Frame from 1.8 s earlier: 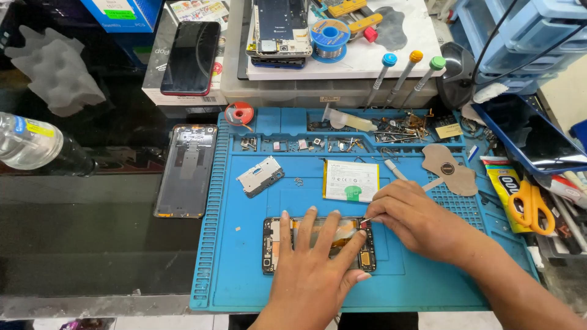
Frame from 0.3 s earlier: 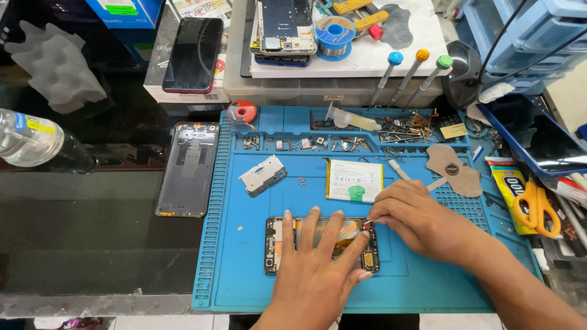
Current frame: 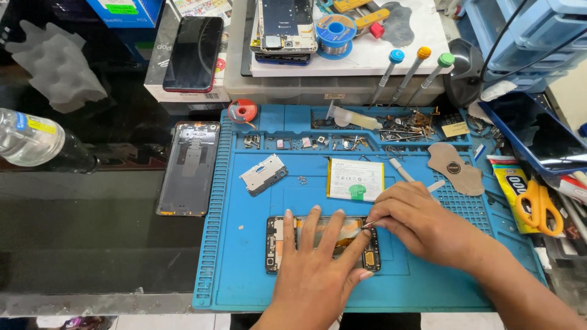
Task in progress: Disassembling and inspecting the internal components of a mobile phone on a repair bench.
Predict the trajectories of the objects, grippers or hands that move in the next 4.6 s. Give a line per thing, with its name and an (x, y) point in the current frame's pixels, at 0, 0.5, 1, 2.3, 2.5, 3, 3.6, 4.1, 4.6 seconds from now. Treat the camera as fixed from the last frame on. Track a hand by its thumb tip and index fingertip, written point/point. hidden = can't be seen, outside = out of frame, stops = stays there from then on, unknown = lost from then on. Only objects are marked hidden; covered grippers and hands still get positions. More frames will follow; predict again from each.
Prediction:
long metal tweezers: (405, 204) (429, 212) (428, 213) (456, 237) (461, 241) (508, 288) (463, 244) (402, 271) (400, 262)
left hand: (369, 274)/(366, 234) (369, 275)/(368, 238) (369, 277)/(363, 236) (369, 276)/(361, 241) (367, 276)/(360, 239) (367, 275)/(358, 237) (368, 271)/(355, 220) (368, 275)/(356, 229) (367, 276)/(352, 229)
right hand: (380, 222)/(374, 222) (396, 225)/(386, 220) (390, 224)/(383, 219) (421, 231)/(394, 203) (471, 228)/(451, 212) (456, 275)/(432, 259) (440, 264)/(416, 254) (402, 293)/(382, 261) (402, 286)/(379, 259)

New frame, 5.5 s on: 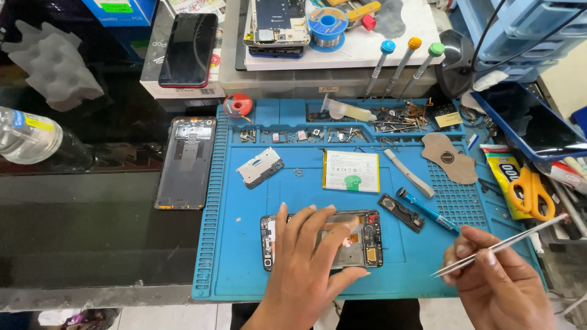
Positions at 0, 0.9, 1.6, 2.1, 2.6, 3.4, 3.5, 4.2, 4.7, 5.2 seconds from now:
opened phone chassis with orange flex cable: (322, 240) (322, 242) (323, 247) (315, 224) (342, 224) (319, 225) (308, 230) (312, 224) (323, 217) (328, 225)
long metal tweezers: (500, 246) (492, 273) (491, 271) (493, 236) (517, 222) (435, 130) (425, 139) (403, 123) (421, 137) (450, 164)
left hand: (368, 271)/(346, 229) (368, 275)/(335, 236) (365, 285)/(337, 241) (363, 244)/(308, 195) (379, 226)/(338, 201) (349, 193)/(330, 197) (342, 202)/(328, 205) (346, 191)/(331, 195) (354, 183)/(338, 191) (355, 199)/(355, 198)
right hand: (482, 252)/(464, 229) (449, 273)/(449, 248) (438, 263)/(447, 250) (437, 229)/(461, 208) (491, 225)/(529, 203) (381, 150)/(387, 136) (381, 158)/(383, 145) (372, 152)/(374, 130) (390, 149)/(387, 145) (405, 172)/(413, 168)

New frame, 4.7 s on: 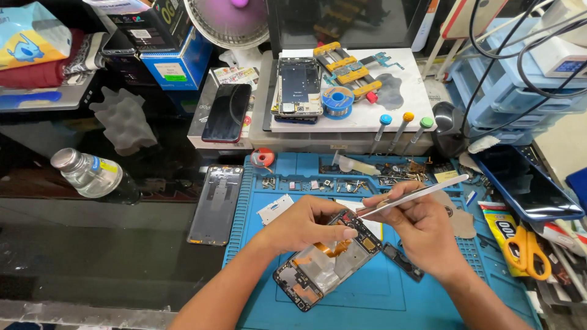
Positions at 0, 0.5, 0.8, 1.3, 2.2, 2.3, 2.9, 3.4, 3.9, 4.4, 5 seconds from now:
opened phone chassis with orange flex cable: (328, 260) (332, 267) (333, 267) (333, 268) (332, 269) (331, 268) (331, 268) (331, 271) (344, 266) (347, 265) (341, 264)
long metal tweezers: (413, 196) (435, 222) (437, 227) (433, 220) (441, 231) (438, 227) (436, 236) (420, 215) (462, 238) (457, 262) (432, 274)
left hand: (355, 233)/(342, 239) (354, 247)/(356, 245) (354, 247)/(354, 247) (355, 248)/(355, 249) (356, 248)/(354, 248) (356, 246)/(357, 245) (357, 244)/(359, 242) (358, 251)/(358, 248) (355, 253)/(370, 234) (357, 258)/(373, 234) (362, 251)/(374, 231)
right hand: (388, 204)/(385, 202) (398, 226)/(404, 223) (400, 229)/(403, 228) (400, 229)/(404, 224) (402, 234)/(407, 233) (401, 232)/(404, 231) (396, 235)/(402, 233) (392, 229)/(398, 225) (419, 243)/(430, 242) (419, 256)/(422, 251) (442, 278)/(410, 272)

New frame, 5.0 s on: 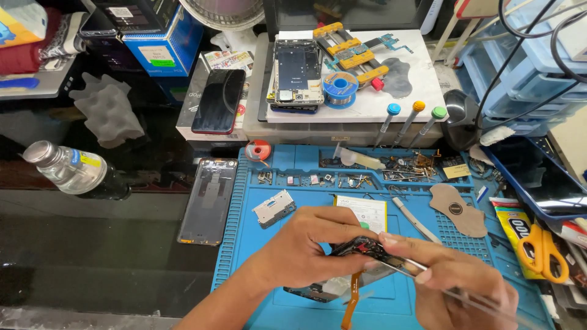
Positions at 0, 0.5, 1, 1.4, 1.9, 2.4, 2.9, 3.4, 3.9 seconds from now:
opened phone chassis with orange flex cable: (347, 275) (344, 275) (354, 276) (357, 261) (358, 261) (357, 260) (356, 260) (366, 263) (363, 261)
long metal tweezers: (454, 293) (470, 267) (494, 247) (492, 280) (491, 280) (485, 263) (487, 258) (477, 292) (476, 290)
left hand: (370, 259)/(384, 237) (369, 258)/(382, 239) (367, 265)/(385, 240) (359, 256)/(370, 234) (360, 258)/(372, 236) (364, 257)/(372, 233) (364, 256)/(371, 236) (377, 271)/(388, 245) (377, 268)/(386, 242)
right hand: (469, 301)/(427, 287) (423, 255)/(432, 257) (445, 250)/(459, 244) (459, 271)/(460, 266) (442, 273)/(444, 260) (440, 250)/(450, 258) (435, 254)/(453, 257) (449, 274)/(439, 271) (437, 269)/(433, 266)

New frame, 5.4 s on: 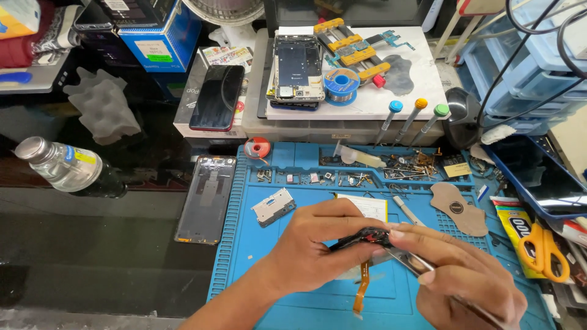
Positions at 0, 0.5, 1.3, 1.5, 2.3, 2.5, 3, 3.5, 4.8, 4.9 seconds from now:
opened phone chassis with orange flex cable: (360, 249) (367, 256) (369, 259) (369, 259) (352, 261) (351, 260) (363, 249) (357, 263) (357, 257) (357, 256)
long metal tweezers: (451, 291) (488, 220) (491, 224) (489, 221) (502, 250) (498, 253) (500, 256) (497, 257) (486, 239) (486, 239)
left hand: (376, 245)/(386, 224) (377, 257)/(388, 235) (380, 267)/(388, 242) (380, 270)/(390, 244) (359, 222)/(362, 210) (360, 222)/(360, 210) (364, 234)/(369, 211) (368, 231)/(373, 210) (372, 237)/(366, 237) (371, 240)/(363, 239)
right hand: (417, 271)/(427, 277) (436, 233)/(449, 231) (441, 238)/(450, 237) (435, 239)/(447, 239) (476, 240)/(498, 239) (466, 237)/(492, 236) (473, 244)/(489, 241) (462, 237)/(484, 246) (440, 230)/(462, 231) (440, 230)/(462, 231)

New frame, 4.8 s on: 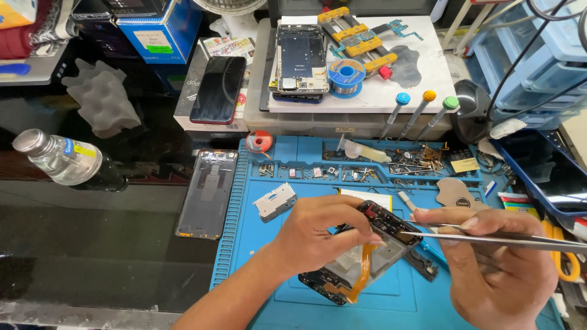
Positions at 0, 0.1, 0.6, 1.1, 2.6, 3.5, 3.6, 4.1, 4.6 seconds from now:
opened phone chassis with orange flex cable: (361, 255) (362, 254) (361, 255) (365, 258) (370, 263) (384, 256) (382, 259) (380, 263) (375, 261)
long metal tweezers: (497, 238) (497, 238) (496, 237) (481, 261) (494, 236) (501, 291) (501, 301) (490, 317) (482, 318)
left hand: (377, 235)/(371, 234) (376, 238)/(367, 237) (372, 240)/(363, 237) (381, 243)/(371, 243) (383, 251)/(370, 240) (384, 264)/(365, 267) (388, 271)/(371, 274) stops
right hand: (448, 228)/(471, 229) (448, 228)/(471, 229) (444, 228)/(466, 229) (421, 245)/(429, 241) (448, 232)/(465, 227) (479, 283)/(488, 275) (480, 306)/(508, 274) outside/(495, 304) outside/(465, 302)

